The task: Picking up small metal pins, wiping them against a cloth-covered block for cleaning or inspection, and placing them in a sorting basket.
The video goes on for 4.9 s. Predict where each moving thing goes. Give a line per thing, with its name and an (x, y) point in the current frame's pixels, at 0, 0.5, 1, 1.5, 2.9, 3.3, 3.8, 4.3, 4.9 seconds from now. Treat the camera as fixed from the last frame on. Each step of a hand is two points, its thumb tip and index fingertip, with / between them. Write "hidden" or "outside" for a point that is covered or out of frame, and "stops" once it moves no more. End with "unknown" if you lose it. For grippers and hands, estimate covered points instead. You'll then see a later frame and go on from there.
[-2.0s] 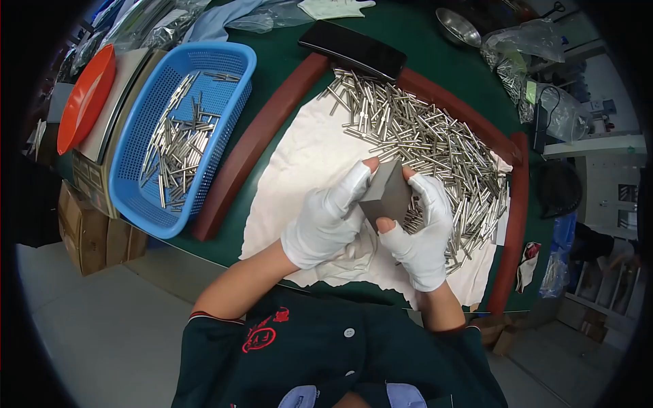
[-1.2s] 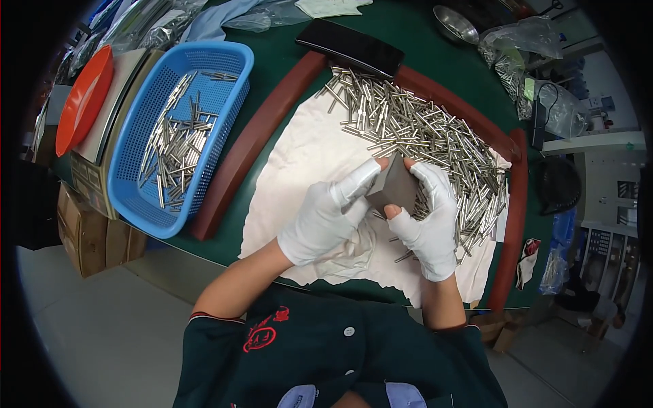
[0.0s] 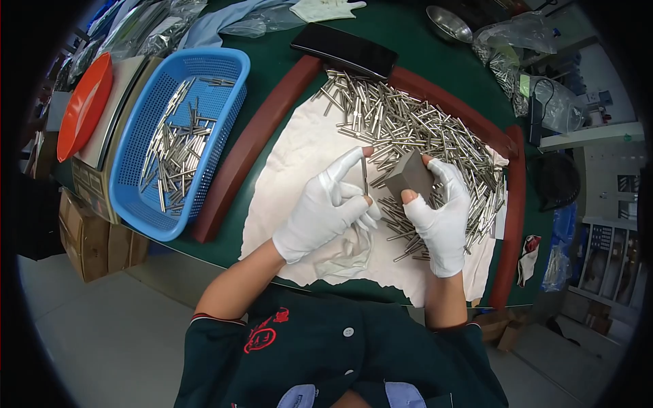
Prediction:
gray sanding block: (409, 176) (391, 184) (392, 185) (412, 176) (395, 193) (396, 190) (422, 178) (394, 224) (379, 242)
small metal pin: (364, 176) (367, 175) (369, 179) (360, 173) (376, 187) (375, 185) (371, 183) (375, 185) (355, 170)
left hand: (364, 202)/(365, 152) (360, 207)/(365, 154) (355, 206)/(370, 161) (360, 197)/(356, 149) (357, 207)/(381, 165) (360, 208)/(379, 161) (359, 209)/(372, 158) (352, 203)/(365, 182) (334, 155)/(335, 152)
right hand: (396, 196)/(419, 164) (375, 208)/(399, 170) (379, 206)/(405, 168) (401, 191)/(424, 164) (384, 211)/(402, 173) (388, 206)/(405, 171) (415, 187)/(431, 161) (399, 246)/(391, 177) (392, 263)/(372, 185)

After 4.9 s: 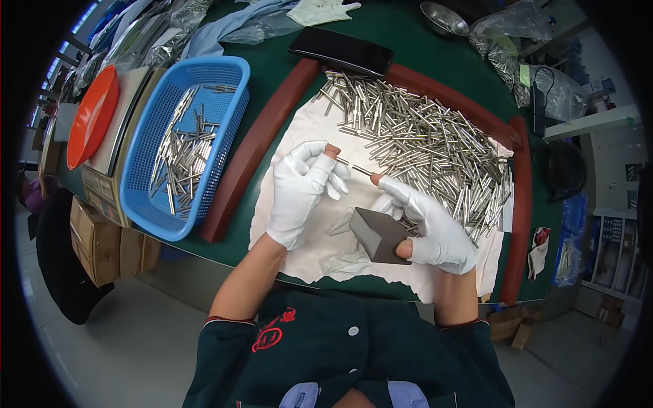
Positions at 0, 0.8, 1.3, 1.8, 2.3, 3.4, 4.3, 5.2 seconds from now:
gray sanding block: (381, 236) (372, 241) (394, 180) (387, 187) (387, 186) (388, 179) stops
small metal pin: (354, 166) (342, 154) (363, 170) hidden hidden hidden hidden (368, 175)
left hand: (333, 152)/(335, 150) (345, 174)/(332, 129) (353, 191)/(362, 145) (349, 197)/(373, 157) (352, 196)/(370, 155) (354, 197)/(369, 160) (358, 204)/(370, 161) (361, 198)/(365, 151)
right hand: (391, 255)/(373, 180) (398, 252)/(358, 186) (376, 207)/(413, 147) (373, 213)/(397, 160) (373, 214)/(392, 165) (370, 205)/(399, 158) (376, 203)/(403, 158) (386, 195)/(399, 163)

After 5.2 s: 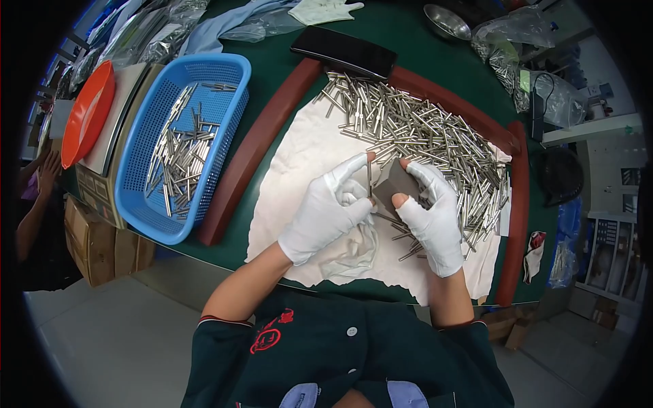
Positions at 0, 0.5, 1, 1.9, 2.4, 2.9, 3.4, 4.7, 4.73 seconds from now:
gray sanding block: (395, 185) (391, 190) (389, 190) (391, 189) (413, 176) (403, 181) (394, 186) (453, 166) (452, 170)
small metal pin: (369, 178) (371, 182) (371, 181) (369, 179) (368, 178) (369, 178) (375, 182) (353, 164) (352, 162)
left hand: (363, 202)/(367, 154) (357, 202)/(373, 158) (359, 202)/(374, 161) (358, 201)/(375, 156) (364, 203)/(368, 154) (366, 203)/(367, 156) (359, 203)/(377, 158) (353, 189)/(351, 140) (352, 188)/(350, 138)
right hand: (388, 200)/(400, 167) (381, 209)/(399, 171) (380, 212)/(398, 169) (382, 208)/(398, 168) (404, 191)/(423, 160) (393, 196)/(410, 164) (383, 205)/(402, 168) (432, 176)/(468, 150) (431, 179)/(465, 153)

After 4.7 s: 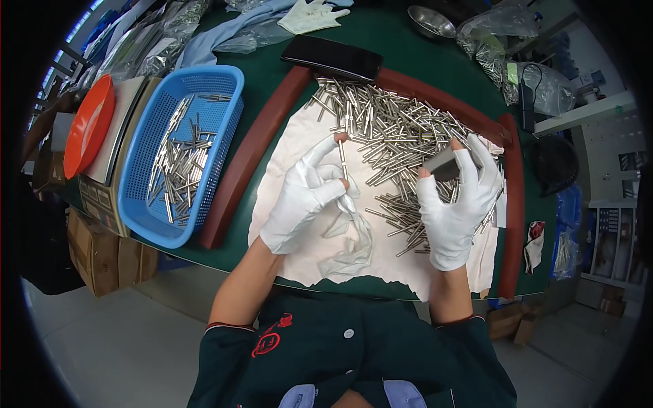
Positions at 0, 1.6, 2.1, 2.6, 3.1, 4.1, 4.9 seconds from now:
gray sanding block: (443, 163) (453, 173) stops
small metal pin: (343, 161) (289, 154) (325, 162) hidden hidden hidden hidden
small white wiping rag: (349, 252) (283, 249) (364, 239) (369, 196) (360, 222) stops
left hand: (344, 185)/(340, 139) (295, 191)/(277, 117) (321, 194)/(323, 132) (359, 196)/(379, 163) (346, 230)/(367, 177) (350, 230)/(364, 173) (361, 216)/(376, 171)
right hand: (421, 172)/(452, 143) (296, 260)/(300, 254) (366, 216)/(352, 198) (358, 188)/(358, 184) (355, 203)/(346, 186) (358, 211)/(347, 195) (346, 200)/(348, 206)

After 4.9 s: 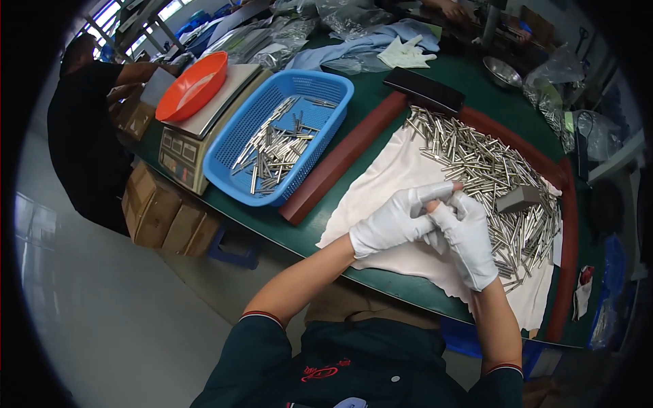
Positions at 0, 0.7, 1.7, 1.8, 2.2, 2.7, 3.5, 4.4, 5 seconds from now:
gray sanding block: (517, 199) (517, 199) (517, 199) (517, 199) (517, 199) (517, 199) (517, 199) (511, 186) (475, 169)
small white wiping rag: (439, 231) (428, 240) (416, 263) (426, 268) (429, 269) (434, 281) (447, 275) stops
large pale pink cloth: (396, 178) (396, 178) (396, 178) (396, 178) (401, 219) (405, 224) (420, 224) stops
small metal pin: (448, 220) (448, 220) (448, 220) (448, 220) (448, 220) (448, 220) (448, 221) (447, 213) (434, 168)
left hand: (439, 221)/(456, 183) (418, 215)/(437, 170) (250, 157)/(255, 130) (241, 153)/(242, 126) (332, 261)/(345, 253) (309, 249)/(317, 243) (441, 231)/(432, 204) (442, 223)/(436, 198) (431, 188)/(425, 144)
right hand: (427, 204)/(428, 211) (423, 219)/(420, 193) (425, 280)/(419, 270) (435, 280)/(428, 270) (435, 287)/(432, 267) (441, 302)/(435, 286) (527, 229)/(543, 202) (507, 204)/(522, 161) (457, 191)/(492, 153)

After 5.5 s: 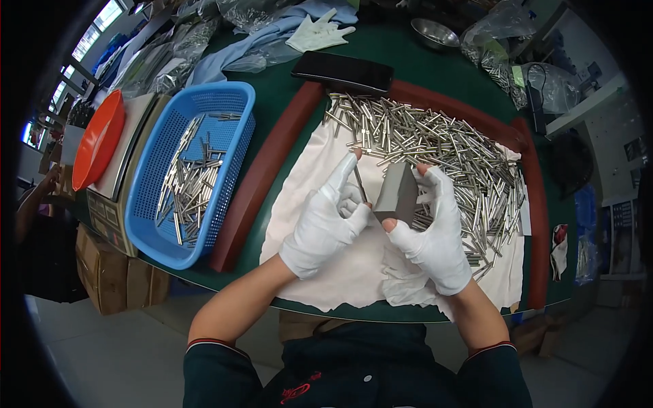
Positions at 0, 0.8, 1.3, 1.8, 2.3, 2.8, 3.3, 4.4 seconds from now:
gray sanding block: (396, 194) (387, 206) (392, 208) (399, 198) (414, 186) (399, 199) (399, 205) (413, 194)
small metal pin: (360, 182) hidden hidden hidden (370, 190) (376, 196) stops
left hand: (363, 208)/(354, 149) (358, 219)/(366, 161) (359, 219)/(374, 171) (359, 219)/(372, 175) (374, 216)/(362, 160) (364, 222)/(377, 173) (365, 224)/(380, 176) (374, 225)/(374, 170)
right hand: (379, 226)/(414, 169) (369, 240)/(401, 183) (372, 238)/(405, 189) (377, 224)/(408, 177) (398, 196)/(421, 173) (381, 221)/(405, 183) (381, 232)/(408, 186) (393, 210)/(421, 178)

